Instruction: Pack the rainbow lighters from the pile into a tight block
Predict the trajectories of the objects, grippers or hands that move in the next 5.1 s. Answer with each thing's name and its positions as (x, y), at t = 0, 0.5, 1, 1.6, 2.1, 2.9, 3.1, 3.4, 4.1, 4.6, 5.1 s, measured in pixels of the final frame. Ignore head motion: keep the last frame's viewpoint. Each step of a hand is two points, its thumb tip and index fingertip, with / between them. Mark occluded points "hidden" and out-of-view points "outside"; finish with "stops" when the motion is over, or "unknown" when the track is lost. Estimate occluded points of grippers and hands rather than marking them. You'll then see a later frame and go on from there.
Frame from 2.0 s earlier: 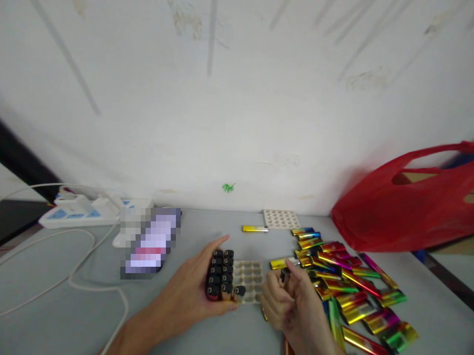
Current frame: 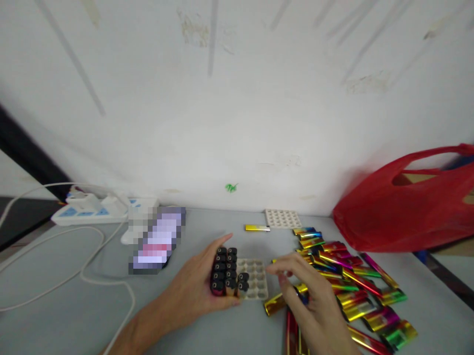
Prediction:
white slotted tray of lighters: (241, 279) (240, 277) (242, 279) (239, 282) (243, 289) stops
black-capped metallic lighter: (244, 278) (244, 278) (244, 278) (241, 282) (245, 290) stops
red and gold lighter: (290, 331) (291, 313) (291, 300) (266, 264) (274, 265) (271, 261) (273, 264) (271, 264) (251, 269) (246, 271) (245, 278)
left hand: (233, 299)/(232, 236) (232, 297)/(232, 236) (233, 301)/(232, 238) (233, 305)/(234, 237) (234, 316)/(237, 241) stops

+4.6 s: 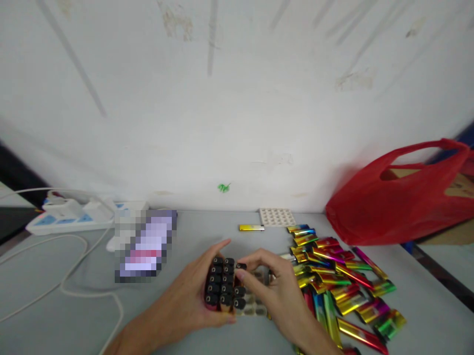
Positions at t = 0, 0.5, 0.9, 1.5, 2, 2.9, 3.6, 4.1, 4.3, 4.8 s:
gold and silver lighter: (251, 228) (251, 228) (251, 228) (255, 243) (251, 246) (275, 254) (270, 257) stops
right hand: (236, 270)/(235, 272) (239, 274)/(242, 292) (255, 248)/(249, 228) (265, 248)/(253, 243) (257, 250)/(246, 240) (272, 239)/(280, 273) (268, 242)/(272, 278) (266, 249)/(272, 280) stops

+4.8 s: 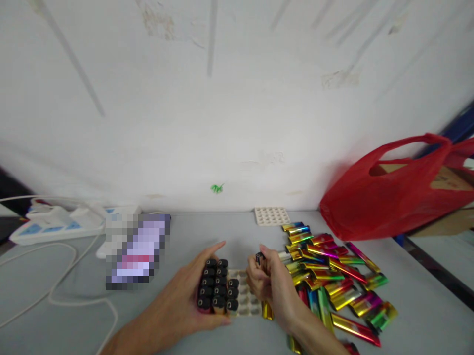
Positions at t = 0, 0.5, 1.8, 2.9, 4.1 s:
gold and silver lighter: (261, 259) (258, 255) (235, 271) (236, 270) (233, 270)
left hand: (222, 319)/(225, 246) (221, 317)/(223, 245) (219, 315)/(222, 245) (219, 316)/(223, 246) (220, 306)/(219, 238)
right hand: (258, 246)/(265, 279) (259, 240)/(253, 270) (234, 277)/(233, 280) (238, 267)/(235, 275) (243, 255)/(243, 276)

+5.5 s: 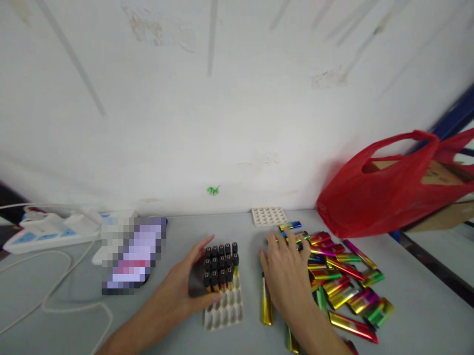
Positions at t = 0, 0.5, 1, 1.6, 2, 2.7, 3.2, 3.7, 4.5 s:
blue and gold lighter: hidden (259, 243) (253, 259) (252, 251) (256, 256) (267, 251) (265, 255) (264, 257) (257, 256)
gold and silver lighter: hidden (248, 254) (246, 261) (243, 272) stops
right hand: (267, 248)/(262, 242) (250, 256)/(246, 250) (256, 264)/(242, 252) (250, 254)/(240, 241) (253, 239)/(249, 230) (264, 234)/(267, 265) (261, 241)/(270, 270) (259, 242)/(268, 271) (259, 237)/(251, 255)

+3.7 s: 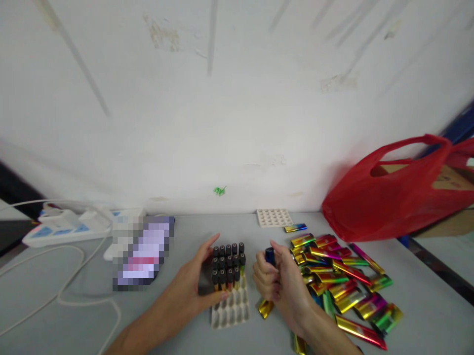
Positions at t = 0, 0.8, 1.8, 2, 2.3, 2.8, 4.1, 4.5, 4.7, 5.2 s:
white slotted tray of lighters: (230, 289) (228, 288) (229, 288) (229, 287) (230, 286) (230, 287) (240, 284) (239, 288) (236, 284) (234, 278)
black-capped metallic lighter: (223, 276) (223, 276) (223, 276) (223, 276) (223, 276) (223, 276) (234, 279) (234, 287) (237, 283) (237, 278)
red and gold lighter: (230, 275) (230, 275) (230, 275) (230, 275) (230, 275) (230, 275) (240, 272) (238, 279) (238, 274) (238, 269)
gold and silver lighter: (237, 274) (237, 274) (237, 274) (237, 274) (237, 274) (237, 274) (245, 266) (243, 272) (240, 265) (239, 261)
blue and gold lighter: (270, 257) (263, 256) (247, 276) (246, 279) (243, 273) (243, 273) (249, 261) (247, 265) (242, 258) (240, 254)
gold and silver lighter: (266, 307) (266, 307) (266, 307) (266, 307) (266, 307) (271, 298) (274, 247) (269, 250) (275, 247) (282, 259)
left hand: (225, 290)/(219, 237) (225, 291)/(220, 237) (227, 309)/(219, 238) (226, 309)/(219, 238) (226, 309)/(219, 239) (224, 300)/(219, 239) (239, 325)/(227, 241) (233, 317)/(226, 239) (233, 310)/(223, 236) (224, 297)/(219, 238)
right hand: (267, 242)/(274, 272) (266, 237)/(258, 255) (248, 277)/(240, 269) (248, 282)/(238, 274) (248, 269)/(238, 253) (265, 320)/(266, 294) (280, 230)/(266, 253) (271, 238)/(266, 259) (278, 231)/(268, 256) (280, 242)/(285, 275)

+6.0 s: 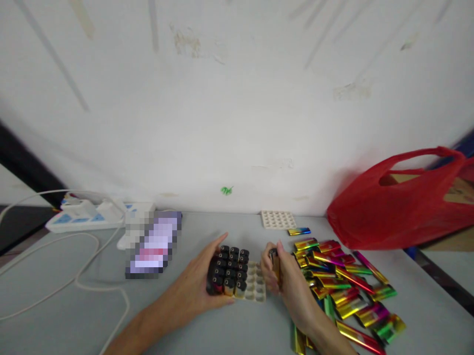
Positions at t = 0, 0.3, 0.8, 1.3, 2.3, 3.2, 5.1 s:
gold and silver lighter: (276, 265) (273, 265) (274, 261) (276, 263) (268, 266) (252, 282) (254, 288)
right hand: (277, 241)/(269, 273) (273, 247)/(279, 285) (274, 246)/(277, 280) (277, 244)/(277, 284) (267, 248)/(262, 267) (250, 275)/(255, 280) unknown

